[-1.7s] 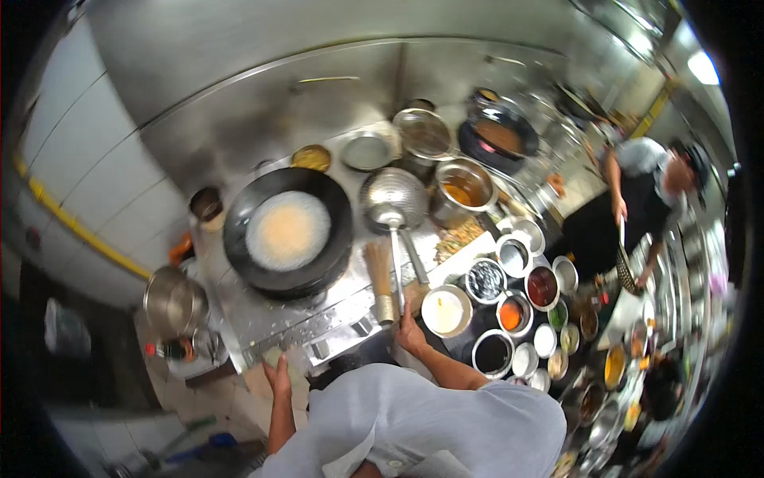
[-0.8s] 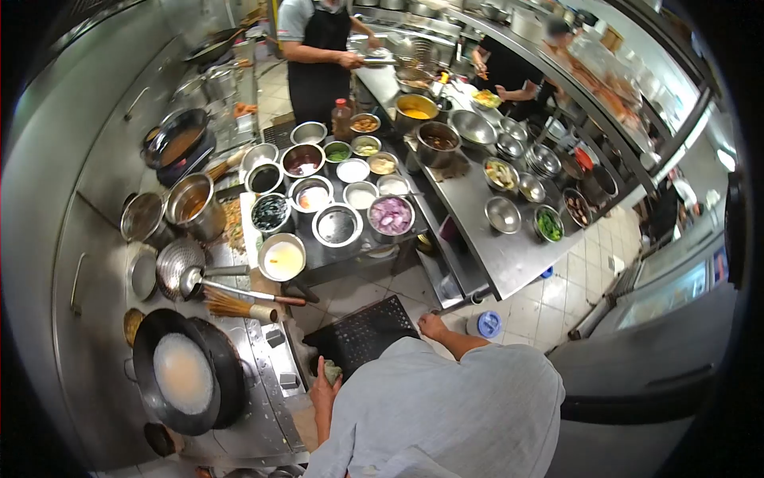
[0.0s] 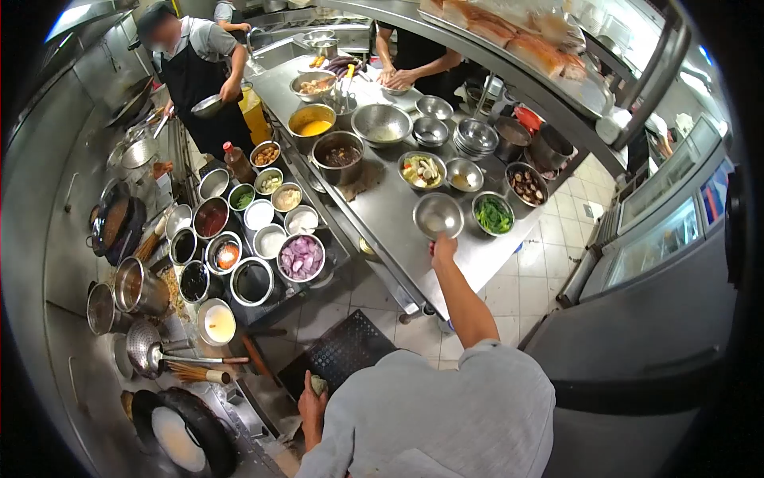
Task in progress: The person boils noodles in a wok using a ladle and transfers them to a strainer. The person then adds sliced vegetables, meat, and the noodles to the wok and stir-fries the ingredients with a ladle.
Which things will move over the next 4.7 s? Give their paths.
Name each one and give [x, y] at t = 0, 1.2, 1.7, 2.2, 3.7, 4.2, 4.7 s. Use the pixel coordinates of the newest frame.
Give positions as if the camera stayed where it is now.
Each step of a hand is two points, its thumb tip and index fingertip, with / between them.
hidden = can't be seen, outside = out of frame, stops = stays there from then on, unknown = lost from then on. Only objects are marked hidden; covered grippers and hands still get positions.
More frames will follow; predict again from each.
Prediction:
long-handled steel ladle: [191, 360] [191, 360] [191, 360] [191, 360] [181, 361] [161, 374] [165, 420]
grey-green cloth: [319, 385] [315, 401] [276, 453] [284, 462] [276, 459] stops
empty steel bowl: [438, 216] [467, 176] [467, 176] [467, 176] hidden hidden hidden
left hand: [325, 391]/[305, 372] [329, 401]/[299, 399] [283, 449]/[268, 460] [280, 461]/[278, 471] stops
right hand: [439, 232]/[438, 232] [360, 353]/[365, 347] [315, 359]/[311, 353] [259, 397]/[256, 386] [234, 371]/[226, 360] [211, 394]/[214, 390] [179, 424]/[168, 419]

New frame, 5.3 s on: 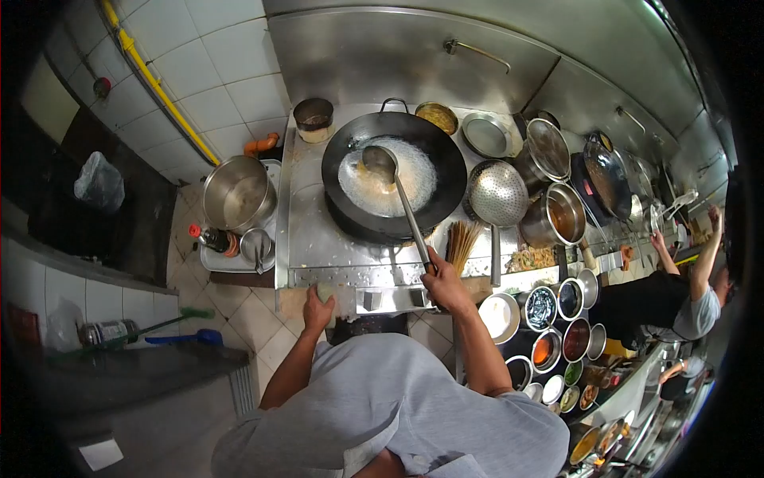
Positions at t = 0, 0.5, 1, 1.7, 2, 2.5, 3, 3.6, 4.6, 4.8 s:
long-handled steel ladle: [407, 209] [429, 209] [416, 209] [425, 219] [441, 206] [414, 218] [427, 223] [455, 222] [477, 247] [477, 247]
right hand: [425, 276]/[429, 245] [443, 277]/[451, 251] [423, 268]/[426, 244] [440, 286]/[446, 255] [449, 269]/[457, 243] [438, 260]/[434, 248] [443, 292]/[448, 260] [456, 295]/[465, 262] [449, 308]/[470, 289] [449, 309]/[470, 290]

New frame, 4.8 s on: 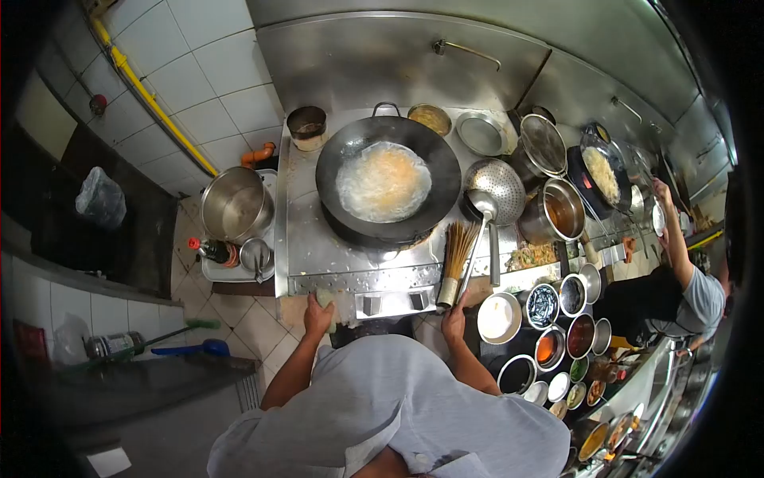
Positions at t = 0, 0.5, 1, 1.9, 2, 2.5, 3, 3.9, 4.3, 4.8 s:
long-handled steel ladle: [475, 247] [476, 247] [475, 247] [463, 221] [447, 225] [432, 230] [414, 158] [487, 233] [484, 238] [476, 245]
right hand: [449, 310]/[470, 291] [450, 310]/[470, 291] [450, 309]/[470, 290] [455, 300]/[470, 272] [448, 299]/[456, 267] [443, 293]/[446, 265] [447, 192]/[453, 199] [464, 300]/[483, 275] [462, 303]/[481, 281] [455, 304]/[472, 287]

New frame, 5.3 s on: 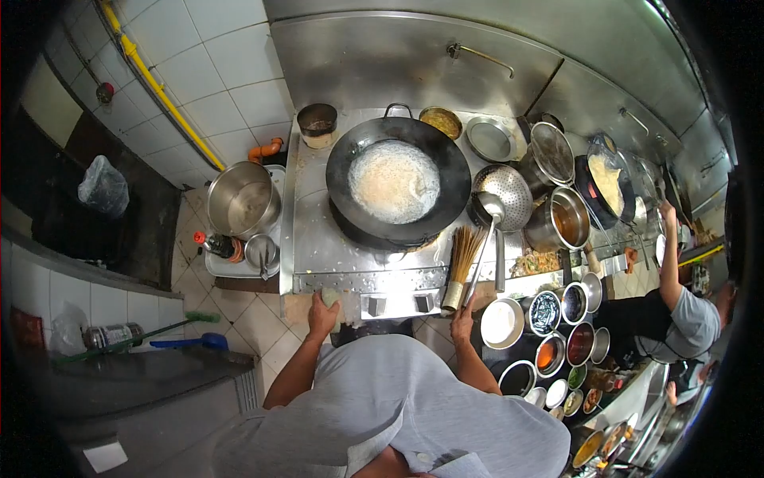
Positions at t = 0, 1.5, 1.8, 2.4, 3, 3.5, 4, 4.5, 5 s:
long-handled steel ladle: [483, 250] [484, 249] [484, 250] [484, 249] [485, 250] [492, 238] [432, 208] [405, 215] [437, 228]
right hand: [459, 308]/[476, 293] [460, 309]/[477, 293] [460, 308]/[477, 293] [459, 308]/[477, 293] [459, 307]/[477, 292] [462, 307]/[483, 286] [433, 265]/[444, 236] [416, 269]/[419, 243] [450, 294]/[455, 261]

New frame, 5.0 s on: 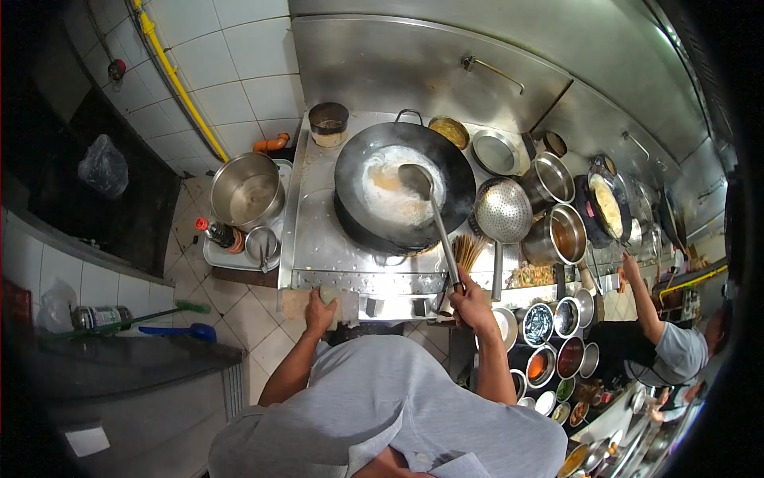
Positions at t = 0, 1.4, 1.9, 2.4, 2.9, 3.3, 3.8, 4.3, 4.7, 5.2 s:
long-handled steel ladle: [443, 233] [445, 233] [452, 216] [420, 224] [460, 228] [454, 216] [420, 226] [459, 231] [452, 212] [417, 225]
right hand: [452, 297]/[458, 266] [456, 297]/[460, 266] [453, 268]/[460, 240] [441, 275]/[434, 253] [466, 289]/[470, 260] [455, 268]/[461, 240] [442, 274]/[436, 255] [466, 293]/[466, 260] [454, 264]/[461, 236] [441, 273]/[436, 254]

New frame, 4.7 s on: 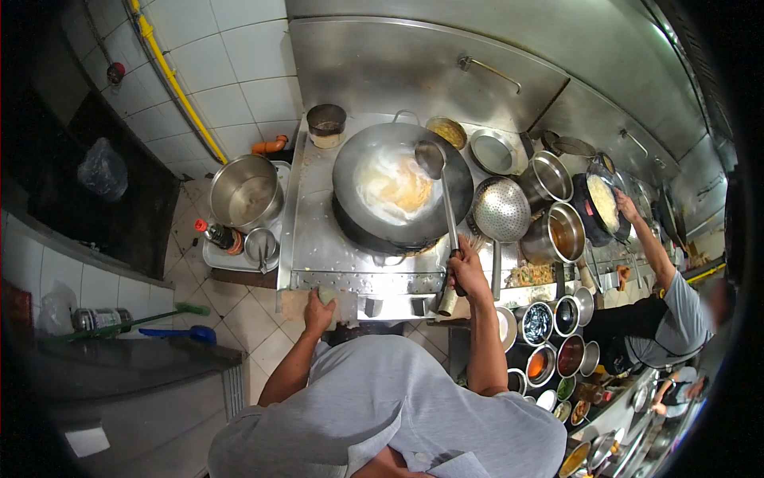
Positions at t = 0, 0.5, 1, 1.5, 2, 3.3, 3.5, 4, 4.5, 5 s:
long-handled steel ladle: [449, 212] [414, 225] [454, 228] [438, 210] [420, 234] [416, 228] [424, 238] [456, 218] [462, 224] [495, 246]
right hand: [452, 263]/[459, 235] [439, 272]/[433, 253] [464, 290]/[464, 257] [441, 260]/[445, 235] [453, 281]/[443, 262] [444, 272]/[435, 254] [456, 282]/[447, 265] [460, 296]/[469, 261] [457, 300]/[465, 266] [466, 308]/[486, 287]

